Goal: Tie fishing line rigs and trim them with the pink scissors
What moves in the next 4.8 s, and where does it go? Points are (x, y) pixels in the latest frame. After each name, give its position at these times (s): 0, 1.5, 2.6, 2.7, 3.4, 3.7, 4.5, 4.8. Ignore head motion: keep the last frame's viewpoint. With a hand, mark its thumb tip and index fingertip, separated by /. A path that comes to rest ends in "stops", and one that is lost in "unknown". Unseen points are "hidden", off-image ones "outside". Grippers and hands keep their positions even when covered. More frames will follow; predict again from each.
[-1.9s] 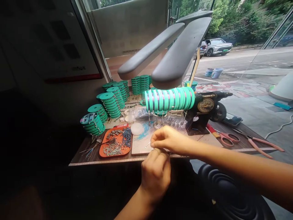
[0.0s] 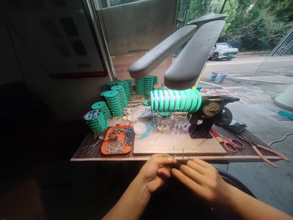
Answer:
fishing line rig: (174, 159) (168, 150) (182, 164) (185, 166) (189, 167) (185, 163) stops
left hand: (175, 160)/(173, 160) (171, 160)/(174, 163) (187, 164)/(183, 168) (189, 167)/(186, 170) (190, 166)/(187, 172) (186, 165)/(186, 172) (188, 165)/(186, 172) (185, 164)/(182, 169)
right hand: (181, 175)/(173, 173) (167, 146)/(166, 145) (181, 166)/(180, 176) (183, 164)/(186, 175) (191, 183)/(196, 193) (188, 163)/(182, 166) (187, 165)/(189, 168) (188, 164)/(185, 164)

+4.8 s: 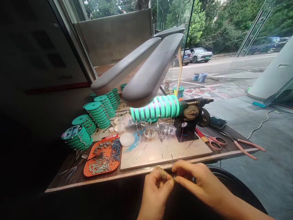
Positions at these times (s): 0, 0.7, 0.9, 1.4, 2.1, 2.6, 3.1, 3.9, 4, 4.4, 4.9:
left hand: (175, 179)/(173, 184) (175, 180)/(171, 185) (176, 182)/(172, 186) (177, 186)/(177, 186) (177, 182)/(176, 185) (176, 180)/(176, 187) (174, 188)/(176, 186) (173, 194)/(174, 184) (176, 191)/(174, 184) (177, 182)/(174, 182) (178, 181)/(176, 182)
right hand: (178, 178)/(175, 177) (194, 179)/(190, 178) (179, 187)/(175, 188) (189, 180)/(179, 181) (185, 185)/(179, 190) (182, 178)/(177, 178) (177, 175)/(177, 183) (174, 180)/(172, 188) (174, 180)/(172, 188) (177, 176)/(173, 178) (175, 188)/(169, 190)

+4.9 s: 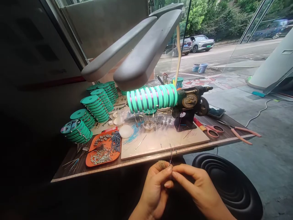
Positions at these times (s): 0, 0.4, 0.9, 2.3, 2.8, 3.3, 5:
fishing line rig: (171, 164) (174, 164) (175, 163) (143, 160) (151, 162) (149, 163) hidden
left hand: (174, 166)/(172, 167) (177, 170)/(175, 169) (176, 167)/(177, 168) (138, 159)/(140, 161) (140, 160)/(141, 163) (146, 165)/(148, 167) unknown
right hand: (171, 173)/(166, 175) (179, 168)/(179, 177) (182, 148)/(181, 156) (149, 158)/(145, 160) (171, 168)/(160, 168) (165, 164)/(158, 162) (164, 132)/(180, 152)

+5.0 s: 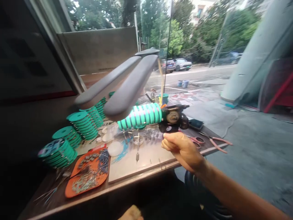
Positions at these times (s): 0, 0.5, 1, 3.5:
pink-handled pliers: (215, 141) (219, 146) (181, 213) (209, 154)
red and gold lighter: (184, 145) (184, 145) (184, 145) (135, 213)
right hand: (153, 151)/(168, 170) (209, 132)/(217, 141) (183, 213)/(181, 213) (159, 209)/(142, 197)

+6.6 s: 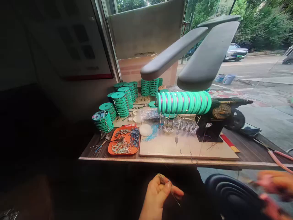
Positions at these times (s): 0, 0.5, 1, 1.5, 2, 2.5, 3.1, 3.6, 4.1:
pink scissors: hidden (193, 198) (192, 199) (192, 199) (191, 200) (191, 200) (191, 200) (224, 174) (255, 150)
thin metal needle: (175, 198) hidden hidden hidden hidden hidden hidden hidden (170, 179)
left hand: (173, 180)/(169, 185) (174, 186)/(170, 189) (170, 187)/(169, 192) (169, 186)/(169, 191) (170, 186)/(169, 192) (170, 187)/(170, 193) (170, 186)/(169, 193) (169, 184)/(168, 190) (176, 181)/(170, 171)

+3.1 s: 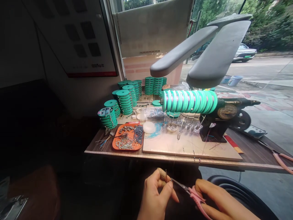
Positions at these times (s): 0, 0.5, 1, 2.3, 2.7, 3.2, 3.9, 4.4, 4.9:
pink scissors: (192, 193) (227, 170) (259, 149) (248, 147) stops
fishing line rig: (167, 175) (166, 175) (170, 171) hidden hidden hidden hidden hidden hidden
thin metal needle: hidden hidden (172, 174) (166, 142) (163, 144) stops
left hand: (172, 180)/(171, 186) (171, 178)/(170, 183) (178, 175)/(172, 166) (163, 144)/(169, 137) (178, 170)/(174, 174) (146, 144)/(149, 146) (156, 128)/(158, 132) (162, 164)/(158, 158) (164, 179)/(165, 181)

